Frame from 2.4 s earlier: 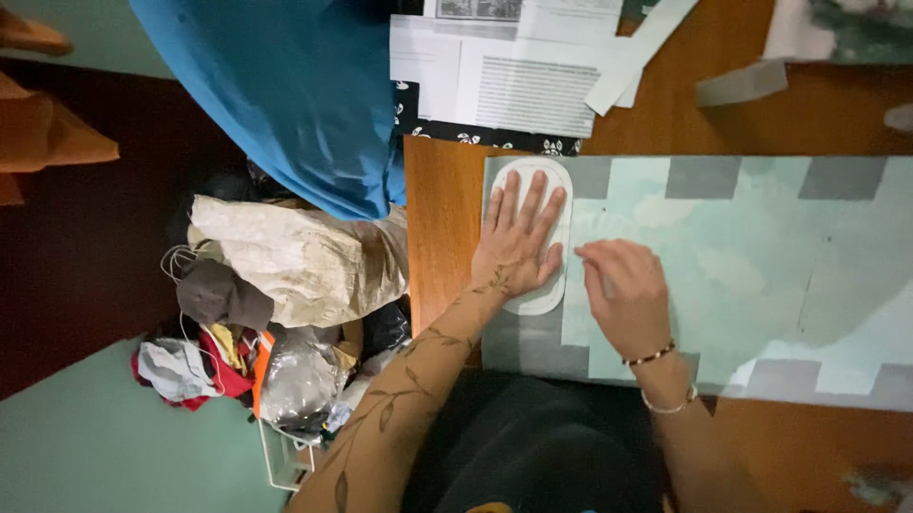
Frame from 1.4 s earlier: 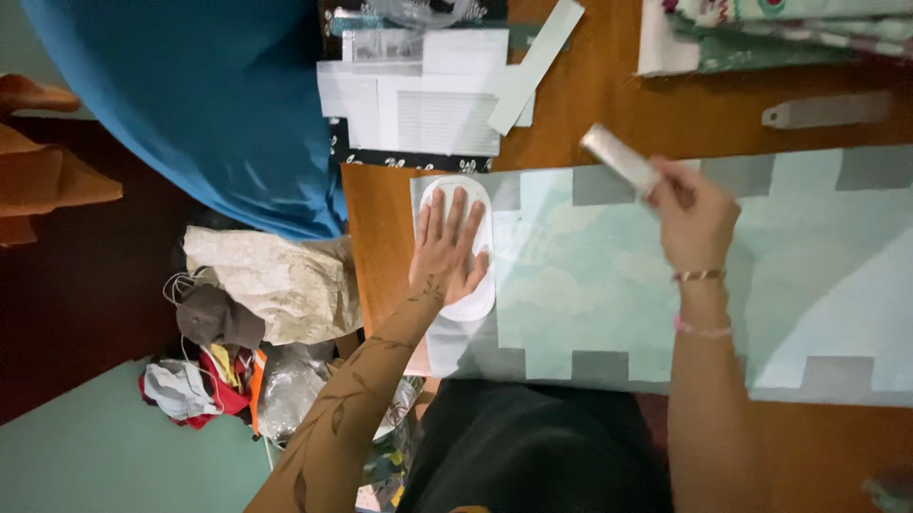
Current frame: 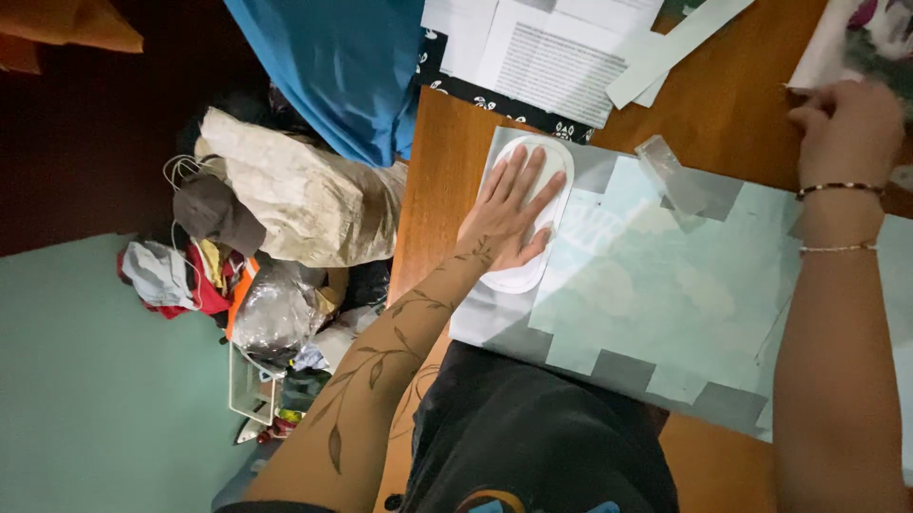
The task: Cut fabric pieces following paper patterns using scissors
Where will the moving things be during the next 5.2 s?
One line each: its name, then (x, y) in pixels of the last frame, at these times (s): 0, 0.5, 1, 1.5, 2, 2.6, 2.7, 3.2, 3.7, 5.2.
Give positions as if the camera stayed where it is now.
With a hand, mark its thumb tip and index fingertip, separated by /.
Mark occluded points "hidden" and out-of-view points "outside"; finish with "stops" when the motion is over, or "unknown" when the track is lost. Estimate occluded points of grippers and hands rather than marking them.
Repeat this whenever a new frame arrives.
left hand: (552, 230)/(563, 175) (549, 229)/(562, 176) (551, 227)/(563, 175) (546, 236)/(558, 177) (552, 232)/(540, 158) (557, 232)/(535, 154) (555, 233)/(531, 154) (556, 236)/(532, 153) (558, 237)/(531, 154) (561, 238)/(538, 182)
right hand: (795, 113)/(809, 112) (804, 105)/(809, 97) (797, 150)/(791, 135) (554, 157)/(557, 152) (556, 145)/(557, 142) (558, 149)/(554, 144) (558, 147)/(554, 145) (558, 151)/(557, 145) (562, 147)/(558, 144) (553, 152)/(551, 150)

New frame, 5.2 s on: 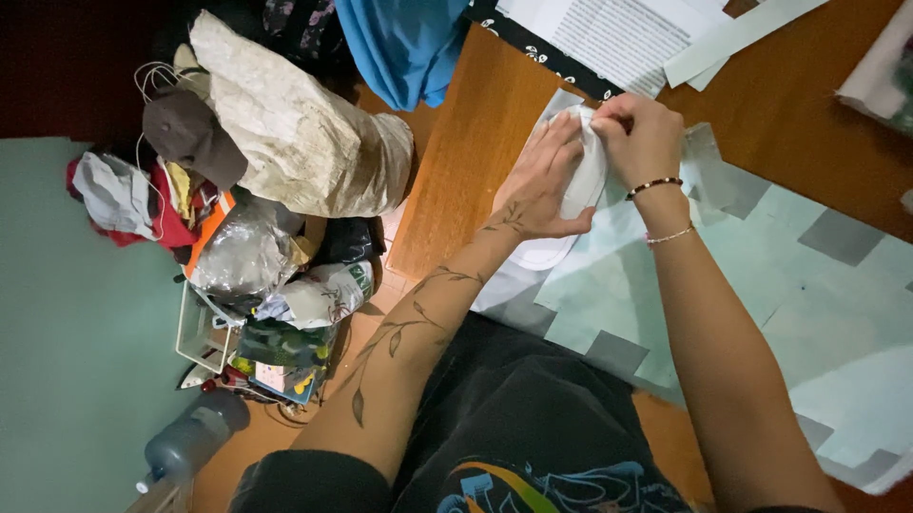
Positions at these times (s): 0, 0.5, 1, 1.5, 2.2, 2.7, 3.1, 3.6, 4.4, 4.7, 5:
white oval paper pattern: (559, 188) (559, 188) (561, 189) (559, 189) (555, 190) (552, 187) (552, 185) (566, 212) (551, 211) (548, 191) (549, 190)
left hand: (596, 213)/(584, 152) (591, 205)/(582, 155) (593, 204)/(580, 157) (593, 201)/(579, 156) (602, 128)/(597, 101) (592, 124)/(579, 91) (594, 124)/(583, 92) (616, 205)/(619, 174) (590, 161)/(602, 124) (602, 130)/(605, 108) (603, 128)/(599, 100)
right hand: (598, 123)/(596, 121) (585, 118)/(592, 108) (589, 121)/(595, 128) (593, 118)/(602, 130) (623, 121)/(633, 104) (596, 122)/(616, 110) (612, 127)/(621, 120) (620, 168)/(627, 152) (605, 158)/(617, 150) (597, 140)/(609, 131) (599, 134)/(605, 131)

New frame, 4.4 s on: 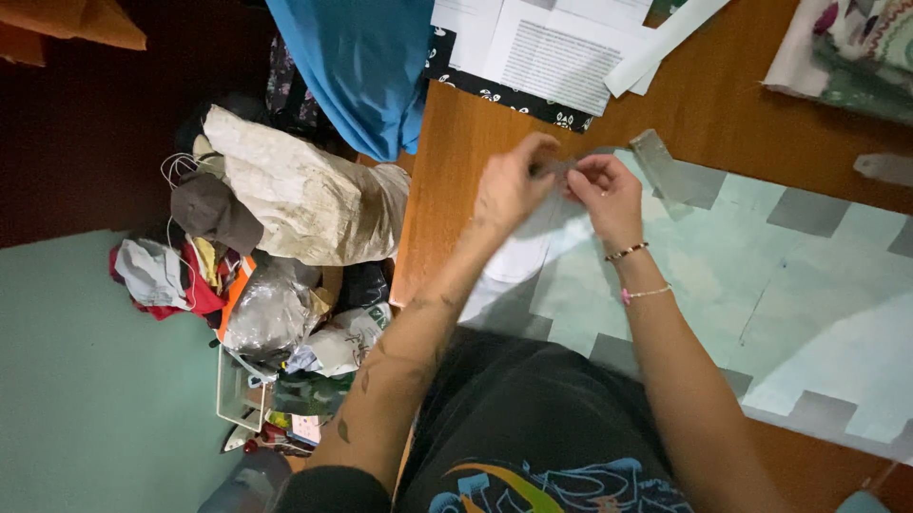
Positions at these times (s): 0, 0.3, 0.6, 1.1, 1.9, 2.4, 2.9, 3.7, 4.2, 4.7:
white oval paper pattern: (528, 228) (520, 211) (521, 210) (521, 210) (522, 214) (521, 211) stops
left hand: (553, 178)/(556, 145) (558, 150)/(557, 131) (558, 148)/(552, 125) (552, 145)/(546, 123) (550, 143)/(549, 129) (548, 142)/(547, 124) (539, 143)/(540, 125) (538, 177)/(555, 162) (556, 211)/(569, 160) (612, 216)/(619, 171)
right hand: (570, 173)/(579, 164) (558, 159)/(567, 149) (558, 154)/(563, 150) (565, 150)/(565, 152) (565, 154)/(568, 155) (561, 152)/(564, 153) (566, 147)/(565, 148) (587, 225)/(583, 216) (518, 312)/(507, 283) (660, 215)/(725, 196)

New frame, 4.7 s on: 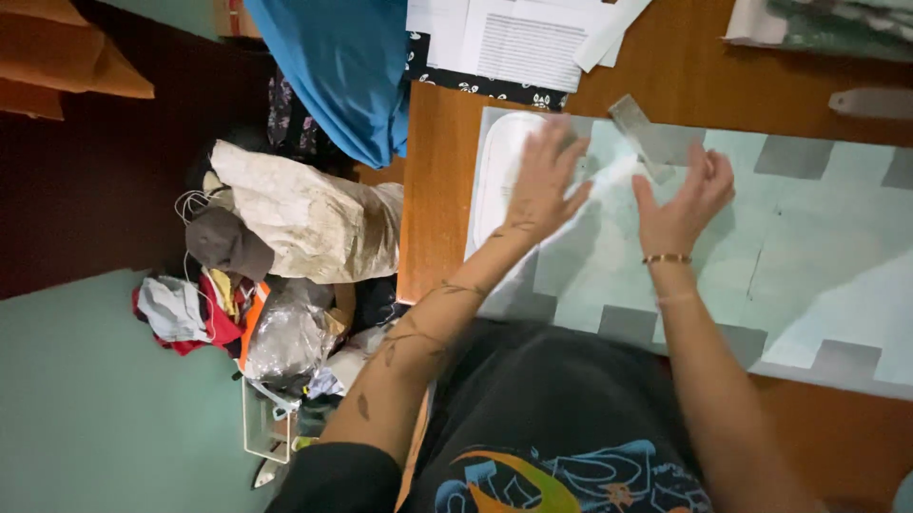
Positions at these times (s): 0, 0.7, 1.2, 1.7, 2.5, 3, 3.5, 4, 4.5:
clear plastic pin box: (641, 137) (639, 224) (646, 219) stops
left hand: (591, 185)/(588, 139) (622, 228)/(654, 212) (626, 229)/(650, 205) (654, 208)/(658, 177) (480, 258)/(486, 234) (487, 229)/(485, 227) (525, 218)/(532, 170) (528, 238)/(535, 171) (501, 256)/(533, 173)
right hand: (637, 178)/(692, 146) (649, 229)/(654, 212) (668, 221)/(681, 215) (693, 232)/(702, 233) (613, 260)/(612, 256) (492, 269)/(492, 263) (496, 278)/(494, 261) (517, 267)/(512, 260) (523, 271)/(507, 259)

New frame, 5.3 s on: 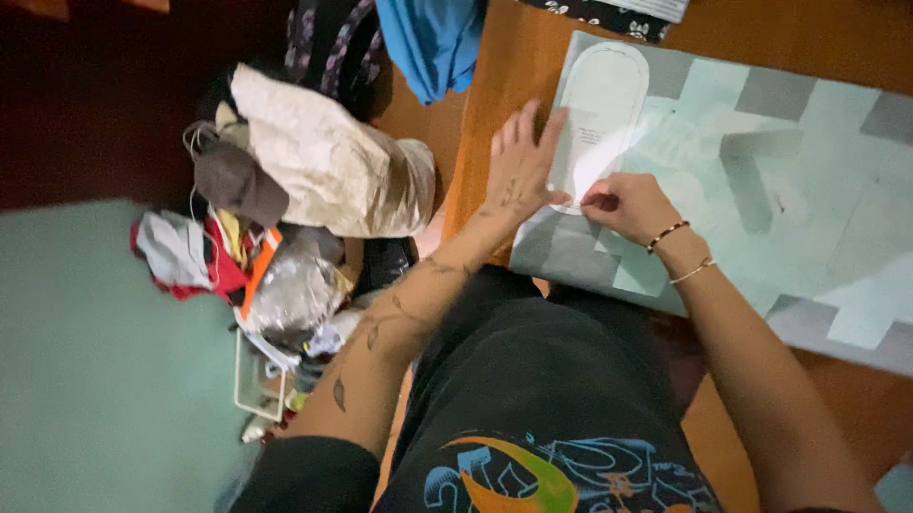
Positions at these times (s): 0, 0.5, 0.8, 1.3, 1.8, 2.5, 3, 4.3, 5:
sewing pin: (778, 202) (778, 202) (778, 202) (778, 202) (778, 202) (778, 202) (785, 211) (595, 157) (549, 151)
left hand: (564, 207)/(562, 110) (564, 197)/(539, 190) (568, 201)/(552, 196) (558, 201)/(542, 186) (561, 207)/(553, 180) (569, 189)/(601, 147) (623, 137)/(632, 90) (557, 170)/(587, 86) (540, 172)/(586, 82)
right hand: (582, 213)/(585, 203) (575, 214)/(582, 205) (573, 207)/(578, 202) (578, 208)/(581, 203) (574, 207)/(599, 193) (776, 213)/(813, 192) (790, 216)/(791, 211) (599, 164)/(596, 159) (550, 154)/(550, 154)

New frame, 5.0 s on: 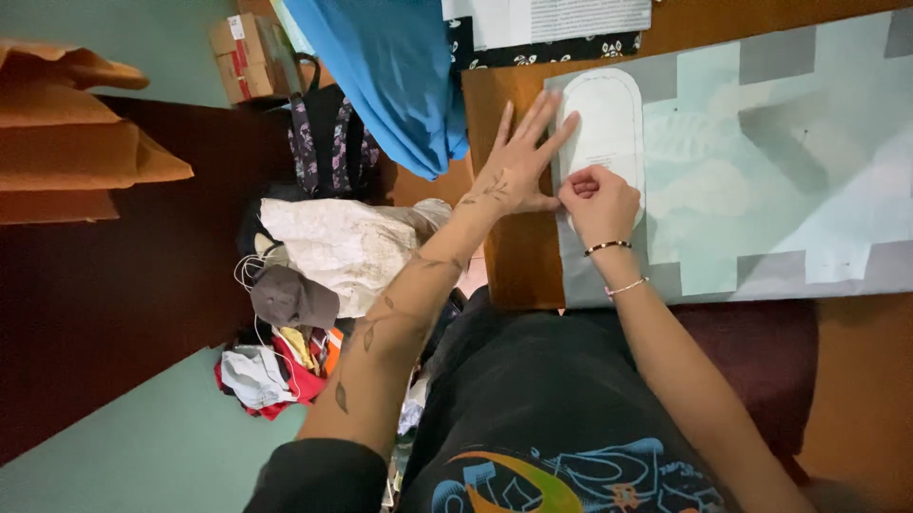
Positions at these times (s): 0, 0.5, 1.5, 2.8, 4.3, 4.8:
clear plastic pin box: (782, 140) (782, 140) (782, 140) (782, 140) (782, 140) (782, 98)
white oval paper pattern: (602, 151) (600, 153) (602, 154) (602, 158) (608, 127) (605, 134)
grey fabric sheet: (582, 276) (582, 276) (575, 279) (603, 275) (667, 279) (621, 269)
large mint green notched paper pattern: (827, 164) (827, 164) (827, 164) (903, 171) outside outside
left hand: (564, 206)/(579, 114) (559, 148)/(551, 138) (566, 152)/(558, 153) (561, 147)/(558, 149) (664, 157)/(634, 114) (737, 127)/(703, 80)
right hand: (568, 187)/(568, 187) (567, 187)/(571, 183) (569, 181)/(573, 180) (890, 211)/outside outside (782, 110)/(810, 79)

